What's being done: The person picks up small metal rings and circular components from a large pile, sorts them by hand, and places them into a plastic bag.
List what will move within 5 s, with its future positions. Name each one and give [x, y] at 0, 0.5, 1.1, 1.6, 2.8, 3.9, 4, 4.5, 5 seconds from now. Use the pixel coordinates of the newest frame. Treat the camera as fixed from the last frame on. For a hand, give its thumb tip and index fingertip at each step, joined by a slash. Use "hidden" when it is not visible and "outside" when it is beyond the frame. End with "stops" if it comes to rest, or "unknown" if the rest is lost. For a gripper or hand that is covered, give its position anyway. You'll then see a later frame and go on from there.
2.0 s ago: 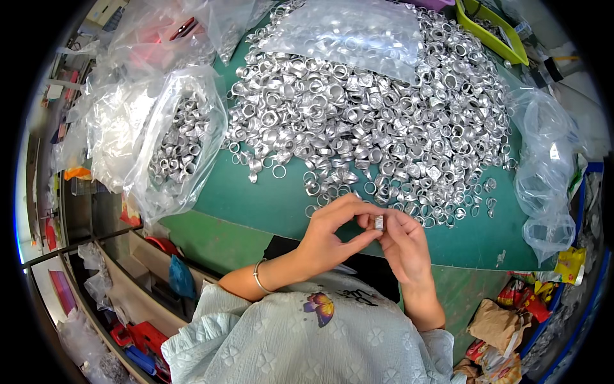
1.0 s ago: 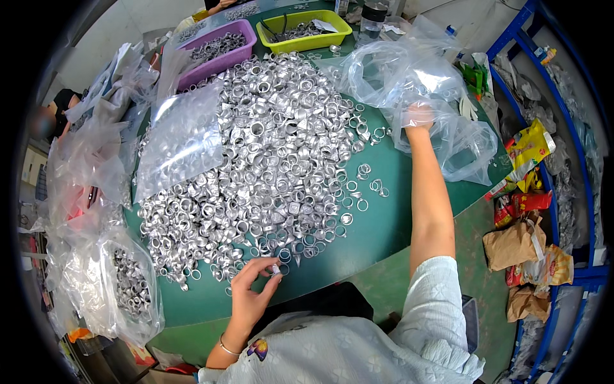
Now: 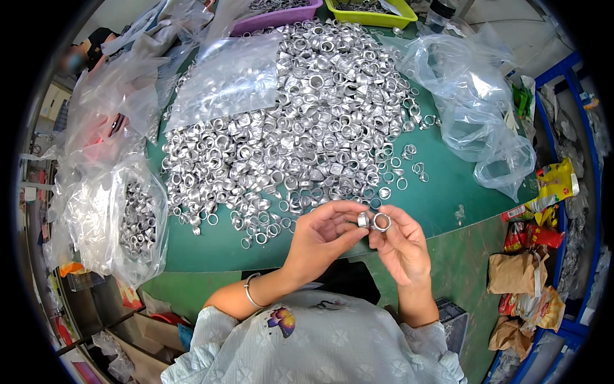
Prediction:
silver signet ring: [364, 220] [355, 233] [355, 234] [353, 228] [457, 162] hidden hidden hidden hidden
silver signet ring: [381, 222] [366, 232] [367, 235] [368, 231] [463, 165] hidden hidden hidden hidden
left hand: [361, 234]/[365, 207] [349, 246]/[357, 221] [348, 245]/[353, 226] [341, 227]/[355, 228] [366, 231]/[374, 204] [268, 216]/[265, 203] [267, 221]/[264, 208] [271, 229]/[271, 216] [290, 217]/[291, 207]
right hand: [392, 229]/[380, 208] [360, 244]/[369, 221] [368, 243]/[368, 224] [383, 224]/[368, 216] [453, 164]/[460, 154] [475, 132]/[476, 125] [460, 147]/[462, 135] [343, 223]/[347, 208] [329, 214]/[340, 202]

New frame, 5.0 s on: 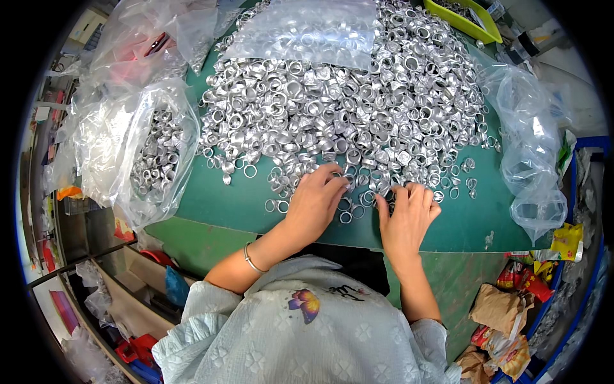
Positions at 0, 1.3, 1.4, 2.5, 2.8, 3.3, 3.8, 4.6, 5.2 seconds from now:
square-faced silver ring: hidden hidden hidden [403, 159] [418, 166] [420, 161] [421, 156] [375, 164] [339, 170]
handful of silver rings: hidden hidden hidden hidden [344, 165] [344, 168] [343, 171] [337, 197] [307, 215]
left hand: [339, 192]/[345, 182] [359, 175]/[369, 161] [357, 176]/[368, 162] [348, 176]/[349, 166] [348, 165]/[350, 153] [346, 164]/[345, 153] [347, 163]/[362, 156] [347, 159]/[366, 167] [308, 183]/[327, 180]
right hand: [379, 201]/[395, 192] [414, 209]/[409, 190] [419, 205]/[414, 189] [402, 165]/[414, 169] [421, 167]/[422, 169] [388, 163]/[389, 160] [423, 155]/[419, 146] [336, 202]/[331, 178] [345, 175]/[336, 167]

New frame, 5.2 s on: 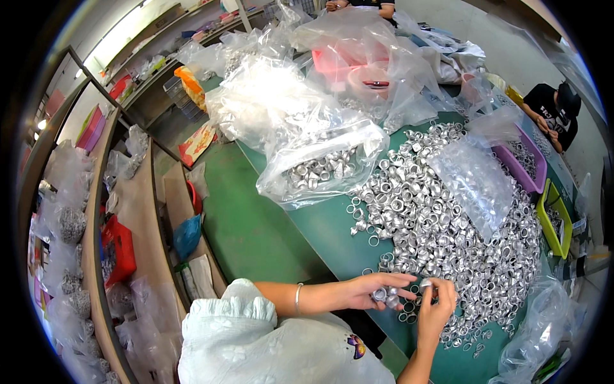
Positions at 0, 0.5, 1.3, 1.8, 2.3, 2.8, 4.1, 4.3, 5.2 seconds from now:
silver ring: hidden hidden hidden [463, 290] [472, 311] hidden hidden hidden hidden
left hand: [407, 279]/[414, 285] [316, 147]/[301, 142] [433, 268]/[450, 256] [410, 294]/[427, 292] [435, 279]/[452, 275] [461, 274]/[469, 270] [452, 290]/[458, 287] [452, 291]/[458, 288] [455, 277]/[461, 276]
right hand: [425, 290]/[425, 282] [427, 312]/[430, 301] [425, 309]/[444, 289] [461, 291]/[465, 288] [476, 308]/[480, 298] [465, 282]/[470, 286] [453, 319]/[457, 318] [453, 315]/[455, 317] [424, 331]/[439, 330]

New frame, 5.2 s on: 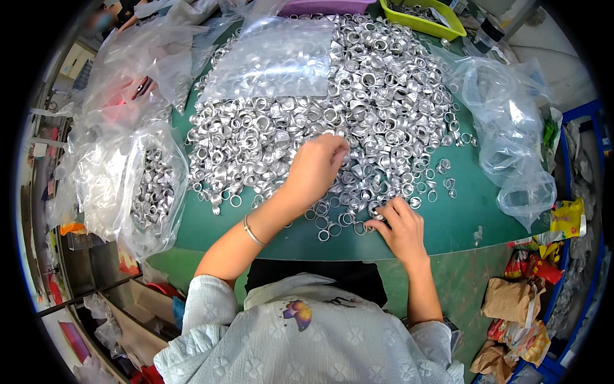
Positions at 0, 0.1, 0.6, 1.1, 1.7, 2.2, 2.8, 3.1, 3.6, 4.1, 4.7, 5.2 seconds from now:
square-faced silver ring: [376, 210] [387, 211] [429, 204] [417, 194] [377, 206] [336, 218] hidden hidden hidden hidden hidden hidden
handful of silver rings: hidden hidden hidden [316, 172] [292, 208] [326, 228] [156, 186] hidden hidden hidden hidden hidden
silver signet ring: hidden hidden hidden hidden hidden hidden hidden hidden hidden hidden [365, 189] [347, 219]
left hand: [341, 153]/[345, 146] [332, 161]/[341, 154] [312, 170]/[313, 160] [313, 174]/[313, 166] [303, 182]/[311, 189] [328, 190]/[358, 206] [147, 175]/[148, 172] [146, 173]/[140, 167] [273, 196]/[270, 182] [297, 212]/[295, 200] [303, 216]/[304, 203] [286, 215]/[284, 205]
right hand: [369, 223]/[382, 210] [375, 216]/[390, 210] [417, 189]/[427, 199] [421, 198]/[413, 170] [362, 174]/[373, 175] [342, 216]/[339, 210] [339, 230]/[332, 217] [342, 216]/[340, 204] [312, 173]/[313, 162] [326, 199]/[333, 188] [369, 185]/[365, 184] [331, 212]/[328, 202]

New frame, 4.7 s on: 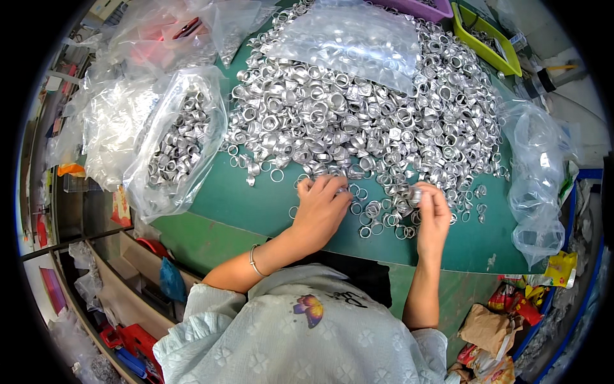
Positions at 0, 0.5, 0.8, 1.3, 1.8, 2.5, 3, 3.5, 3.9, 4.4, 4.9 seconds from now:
silver signet ring: [415, 196] [392, 220] [338, 212] [345, 197] [390, 204] [382, 221] [375, 235] [366, 247] [365, 242] [350, 237] [368, 214]
square-faced silver ring: hidden hidden hidden hidden hidden [289, 186] [343, 229] [354, 223] [365, 228] [330, 229] [232, 178]
left hand: [345, 207]/[352, 194] [327, 202]/[330, 192] [330, 212]/[333, 200] [311, 199]/[310, 183] [295, 196]/[295, 178] [292, 186]/[293, 179] [338, 222]/[349, 224] [347, 233]/[353, 222] [315, 223]/[317, 209] [328, 234]/[330, 218] [233, 183]/[229, 174]
right hand: [421, 193]/[416, 190] [378, 210]/[378, 199] [334, 216]/[334, 198] [332, 192]/[335, 190] [375, 199]/[374, 201] [532, 196]/[531, 199] [347, 244]/[350, 217] [360, 219]/[353, 227] [362, 228]/[356, 224] [332, 238]/[327, 227] [352, 215]/[350, 207]

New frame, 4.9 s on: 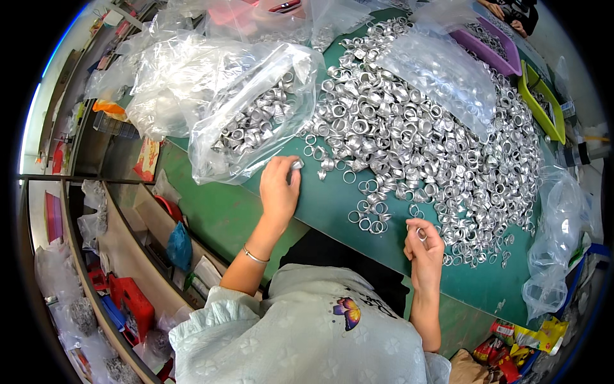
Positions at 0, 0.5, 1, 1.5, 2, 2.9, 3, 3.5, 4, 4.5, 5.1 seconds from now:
handful of silver rings: hidden hidden [307, 164] [313, 159] [320, 154] [361, 126] [357, 136] [374, 112] [369, 138] [375, 165] [388, 201]
handful of silver rings: hidden hidden [397, 182] [402, 177] [406, 172] [458, 178] [463, 178] [454, 143] [442, 109] [475, 160] [431, 201]
left hand: [296, 170]/[297, 160] [312, 170]/[309, 155] [326, 162]/[323, 160] [349, 147]/[343, 142] [329, 130]/[333, 141] [366, 115]/[378, 109] [364, 124]/[377, 117] [384, 117]/[374, 110] [376, 124]/[389, 128] [373, 151]/[398, 145] [381, 171]/[402, 166]
right hand: [407, 232]/[407, 224] [349, 181]/[355, 181] [380, 176]/[379, 177] [376, 153]/[375, 141] [390, 162]/[394, 162] [465, 152]/[456, 150] [471, 159]/[461, 154] [431, 124]/[436, 118] [441, 104]/[445, 101] [466, 146]/[472, 145] [445, 185]/[434, 173]

